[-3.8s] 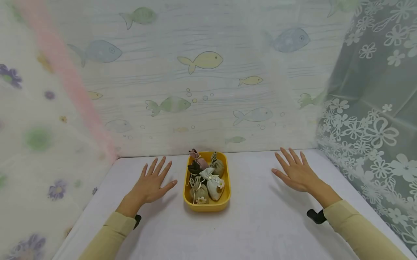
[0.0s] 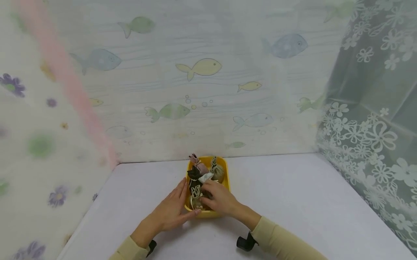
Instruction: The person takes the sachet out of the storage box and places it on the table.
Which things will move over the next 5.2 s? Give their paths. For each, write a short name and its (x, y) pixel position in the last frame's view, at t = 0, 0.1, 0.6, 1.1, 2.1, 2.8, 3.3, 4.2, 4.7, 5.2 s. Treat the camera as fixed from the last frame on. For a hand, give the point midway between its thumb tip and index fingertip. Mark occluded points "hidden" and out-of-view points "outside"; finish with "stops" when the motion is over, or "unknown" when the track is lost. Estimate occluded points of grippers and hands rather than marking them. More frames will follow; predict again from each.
tan sachet with white flower: (197, 200) (198, 200) (200, 196) (211, 192) (233, 180) (251, 175) (258, 167) (261, 164) stops
right hand: (197, 196) (198, 196) (199, 189) (209, 181) (233, 173) (250, 167) (258, 160) (262, 156) (263, 159) (267, 158)

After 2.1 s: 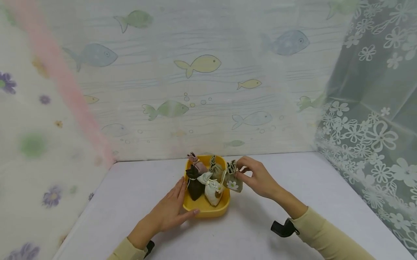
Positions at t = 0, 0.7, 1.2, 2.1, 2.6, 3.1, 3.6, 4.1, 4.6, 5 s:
tan sachet with white flower: (233, 181) (250, 175) (258, 166) (261, 163) stops
right hand: (232, 173) (250, 167) (258, 159) (261, 155) (263, 158) (266, 157) (263, 161) (252, 166) (237, 172) (223, 177)

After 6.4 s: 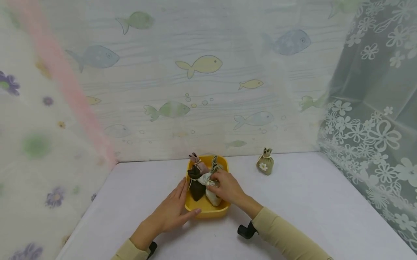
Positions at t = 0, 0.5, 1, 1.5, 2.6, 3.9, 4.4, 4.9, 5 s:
white sachet: (212, 191) (212, 191) (211, 187) (217, 181) (238, 163) (241, 162) stops
right hand: (206, 184) (209, 184) (212, 181) (219, 174) (241, 157) (243, 157) (247, 161) (244, 165) (242, 166)

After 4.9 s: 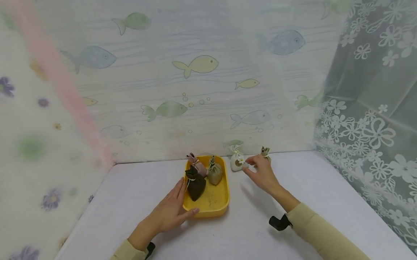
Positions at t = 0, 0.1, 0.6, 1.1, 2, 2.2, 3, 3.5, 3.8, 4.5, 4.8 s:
dark brown sachet: (195, 186) (195, 186) (195, 186) (195, 186) (195, 188) (195, 188) (197, 184) (205, 181) (215, 178) (235, 173) (240, 171)
right hand: (242, 165) (240, 167) (220, 174) (200, 177) (192, 178) (192, 179) (196, 174) (206, 172) (216, 169) (237, 166) (242, 164)

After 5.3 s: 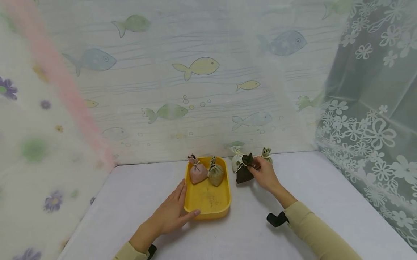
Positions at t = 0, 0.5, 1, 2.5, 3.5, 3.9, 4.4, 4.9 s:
plain gray-green sachet: (216, 174) (216, 174) (216, 174) (216, 174) (215, 172) (217, 170) (223, 173) (236, 176)
right hand: (247, 165) (245, 168) (247, 169) (216, 166) (214, 168) (214, 167) (222, 168) (236, 171)

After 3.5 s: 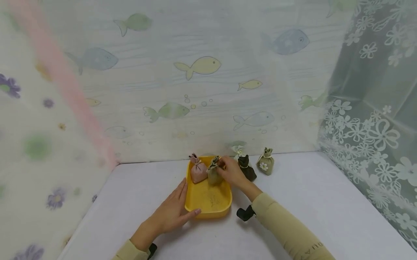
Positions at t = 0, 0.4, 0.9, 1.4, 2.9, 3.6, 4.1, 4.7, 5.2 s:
plain gray-green sachet: (214, 173) (214, 171) (222, 173) (236, 176) (259, 181) stops
right hand: (214, 167) (215, 166) (222, 167) (237, 171) (262, 175) (256, 173) (222, 160) (201, 160) (197, 163)

